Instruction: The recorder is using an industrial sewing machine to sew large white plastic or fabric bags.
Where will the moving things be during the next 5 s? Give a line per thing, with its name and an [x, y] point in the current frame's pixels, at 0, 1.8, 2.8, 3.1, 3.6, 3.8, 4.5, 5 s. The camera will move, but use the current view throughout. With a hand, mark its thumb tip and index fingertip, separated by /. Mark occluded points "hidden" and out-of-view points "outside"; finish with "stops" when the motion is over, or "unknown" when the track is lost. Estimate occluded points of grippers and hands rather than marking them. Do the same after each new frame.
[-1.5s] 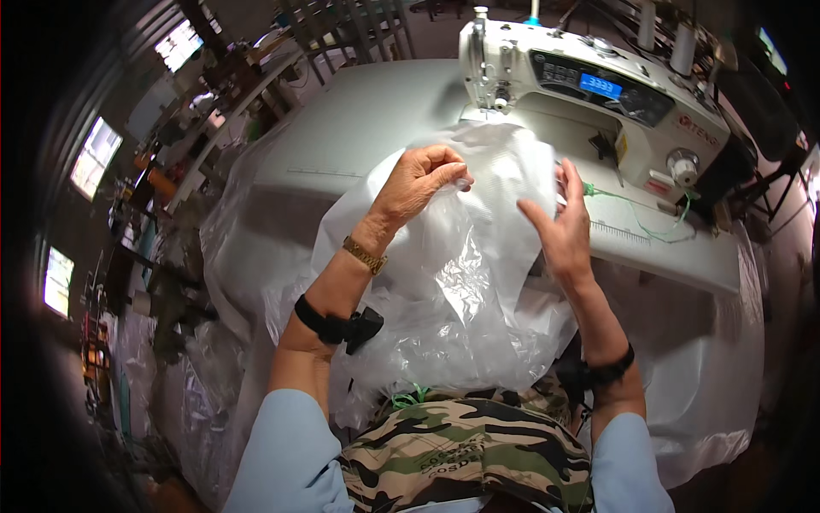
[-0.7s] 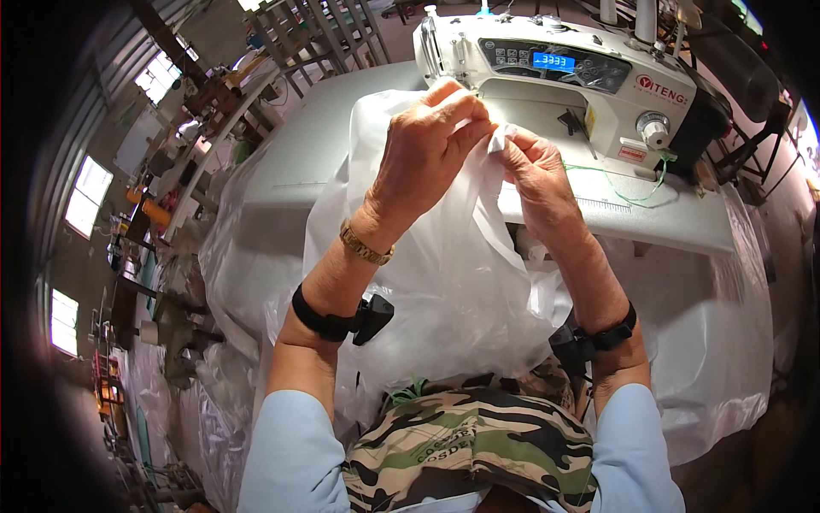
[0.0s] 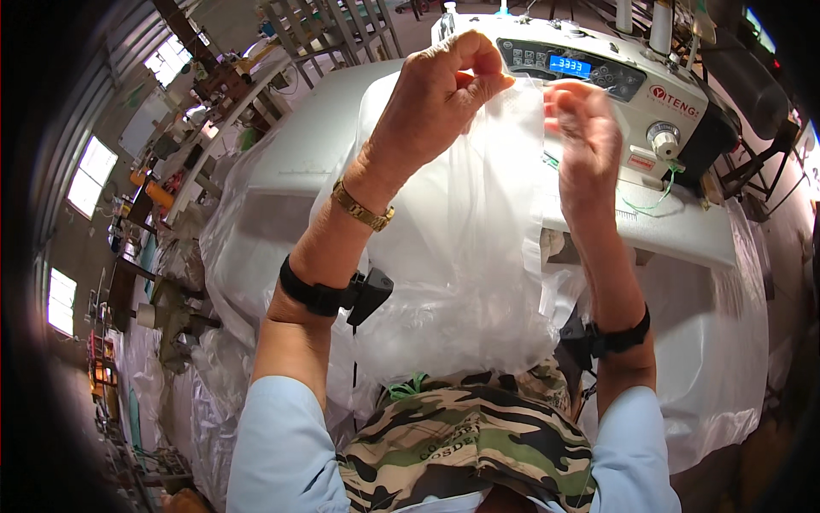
white bag with clear plastic liner: [448, 244] [457, 239] [457, 240] [462, 243] [458, 264] [450, 276] [445, 289] [420, 282]
left hand: [509, 80]/[491, 78] [527, 109]/[497, 112] [510, 108]/[500, 125] [511, 85]/[504, 97] [506, 104]/[486, 122] [494, 128]/[473, 147] [489, 159]/[493, 173] [488, 150]/[497, 160]
right hand: [565, 89]/[546, 99] [552, 101]/[564, 91] [467, 363]/[508, 297] [432, 294]/[436, 261] [434, 371]/[444, 360] [518, 287]/[578, 221] [500, 199]/[506, 200] [501, 208]/[490, 177]

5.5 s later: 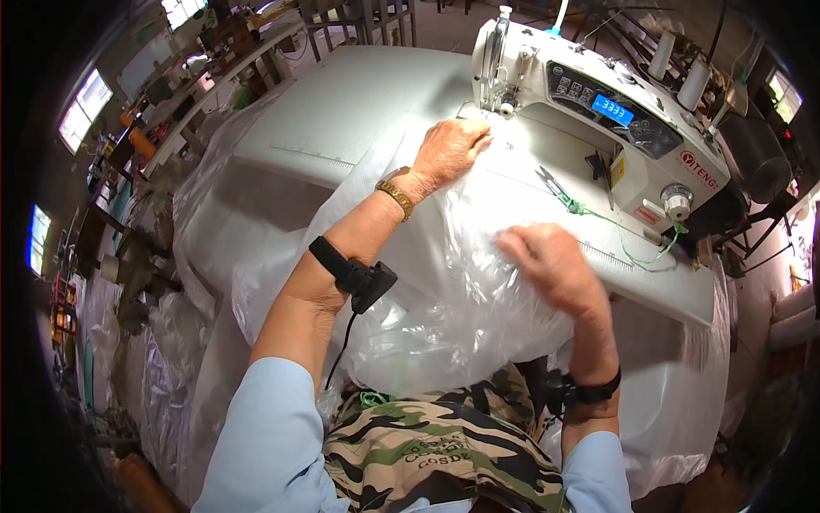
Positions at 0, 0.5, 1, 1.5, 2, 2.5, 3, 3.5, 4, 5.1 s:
white bag with clear plastic liner: [429, 269] [445, 260] [432, 261] [425, 261] [435, 256] [433, 264] [430, 263] [410, 257] [376, 270] [393, 248]
left hand: [491, 136]/[480, 136] [489, 146]/[482, 148] [488, 155]/[488, 142] [480, 178]/[490, 157] [477, 169]/[485, 149] [480, 167]/[485, 146] [477, 155]/[479, 141] [392, 354]/[374, 289] [168, 301]/[162, 289] [318, 294]/[323, 292]
right hand: [507, 241]/[511, 237] [498, 159]/[496, 152] [492, 169]/[494, 158] [486, 173]/[493, 151] [482, 165]/[492, 153] [482, 162]/[494, 156] [482, 160]/[493, 150] [506, 233]/[515, 202] [498, 298]/[493, 288] [458, 305]/[458, 315]

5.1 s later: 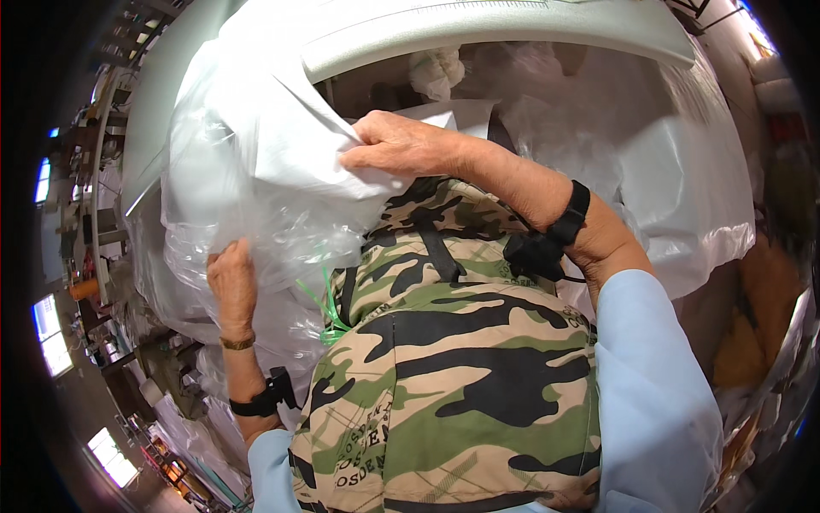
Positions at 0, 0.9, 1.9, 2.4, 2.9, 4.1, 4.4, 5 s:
white bag with clear plastic liner: [269, 160] [270, 168] [256, 198] [261, 153] [235, 189] [224, 193] [199, 157] [202, 200]
left hand: [245, 256]/[246, 251] [308, 254]/[307, 236] [234, 256]/[241, 257] [211, 269]/[214, 271] [298, 267]/[305, 253] [224, 265]/[226, 272] [120, 228]/[116, 219] [302, 273]/[298, 277]
right hand: [344, 163]/[361, 172] [375, 168]/[382, 176] [314, 248]/[330, 259] [267, 248]/[283, 245] [402, 112]/[412, 96] [314, 203]/[297, 154] [240, 237]/[222, 223] [298, 130]/[293, 124]

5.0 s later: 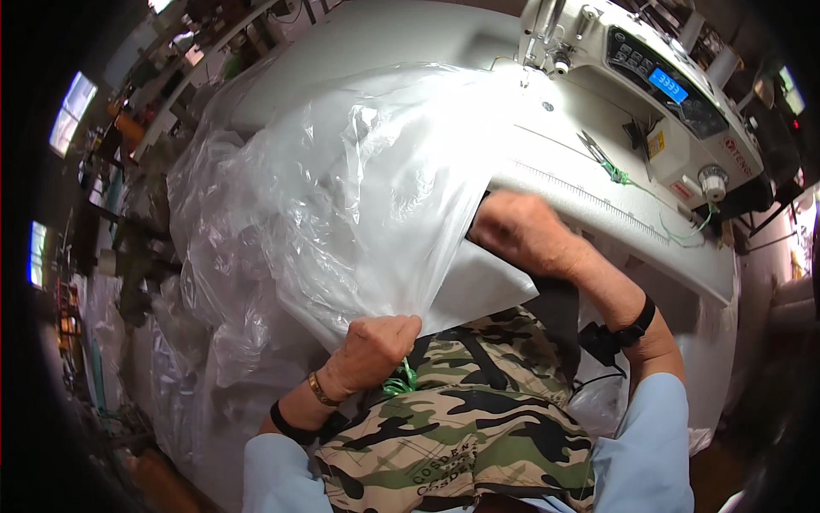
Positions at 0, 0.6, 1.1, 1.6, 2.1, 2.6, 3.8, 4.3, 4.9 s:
white bag with clear plastic liner: [352, 205] [357, 221] [360, 220] [372, 200] [398, 175] [403, 144] [376, 160] [385, 167] [374, 212]
left hand: [404, 335]/[402, 337] [413, 345]/[412, 344] [401, 350]/[415, 322] [421, 327]/[426, 304] [447, 279]/[457, 269] [495, 173]/[494, 172] [316, 182]/[314, 180] [195, 223]/[194, 255] [363, 359]/[354, 326]
right hand: [483, 230]/[483, 223] [501, 135]/[480, 129] [510, 131]/[506, 127] [506, 125]/[509, 114] [504, 132]/[515, 115] [506, 131]/[514, 122] [444, 273]/[448, 255] [496, 110]/[468, 115] [406, 316]/[399, 324]

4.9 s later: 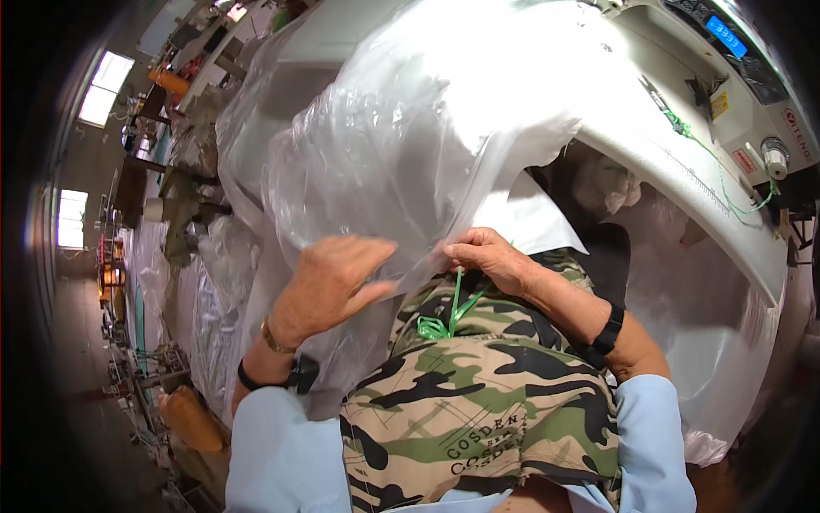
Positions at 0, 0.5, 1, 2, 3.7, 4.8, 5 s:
white bag with clear plastic liner: [416, 141] [400, 170] [399, 166] [407, 164] [421, 111] [400, 151] [397, 149]
left hand: [391, 290]/[385, 255] [450, 224]/[445, 217] [427, 228]/[421, 230] [474, 231]/[469, 214] [436, 185]/[435, 177] [476, 261]/[475, 259] [475, 256]/[472, 254]
right hand: [443, 251]/[436, 260] [452, 267]/[439, 267] [450, 255]/[446, 258] [446, 272]/[442, 272] [450, 162]/[447, 140] [504, 73]/[484, 63] [584, 81]/[564, 70]

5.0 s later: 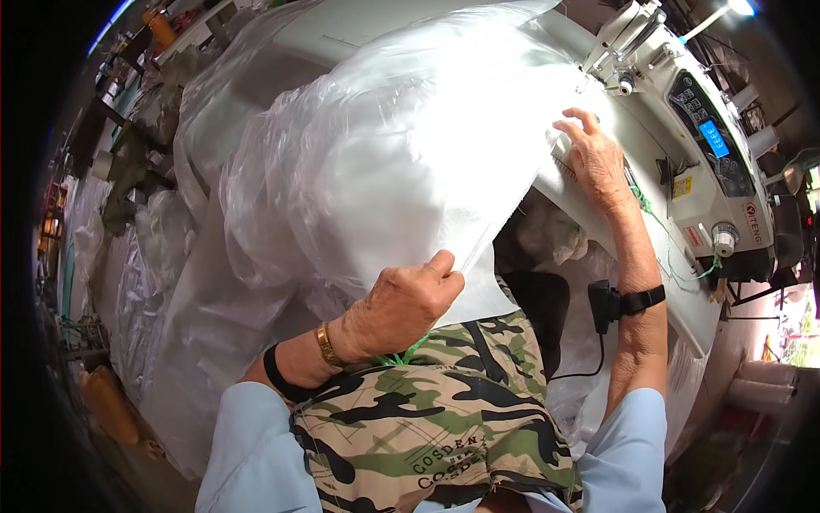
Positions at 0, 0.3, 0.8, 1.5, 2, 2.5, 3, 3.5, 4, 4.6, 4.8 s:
white bag with clear plastic liner: [384, 167] [391, 166] [442, 133] [459, 102] [455, 118] [437, 136] [420, 163] [412, 181] [417, 179] [425, 136] [418, 149]
left hand: [442, 290]/[441, 288] [437, 294]/[455, 273] [448, 285]/[468, 276] [531, 158]/[532, 162] [561, 121]/[563, 110] [453, 243]/[454, 217] [468, 276]/[465, 270] [463, 302]/[468, 296] [448, 284]/[441, 282] [420, 284]/[436, 286] [418, 290]/[422, 290]
right hand: [575, 145]/[559, 131] [561, 130]/[558, 124] [553, 123]/[564, 117] [552, 127]/[565, 122] [567, 116]/[575, 105] [548, 247]/[559, 233] [500, 292]/[501, 278] [446, 347]/[451, 345] [419, 351]/[427, 339] [358, 253]/[343, 226] [418, 281]/[406, 262]

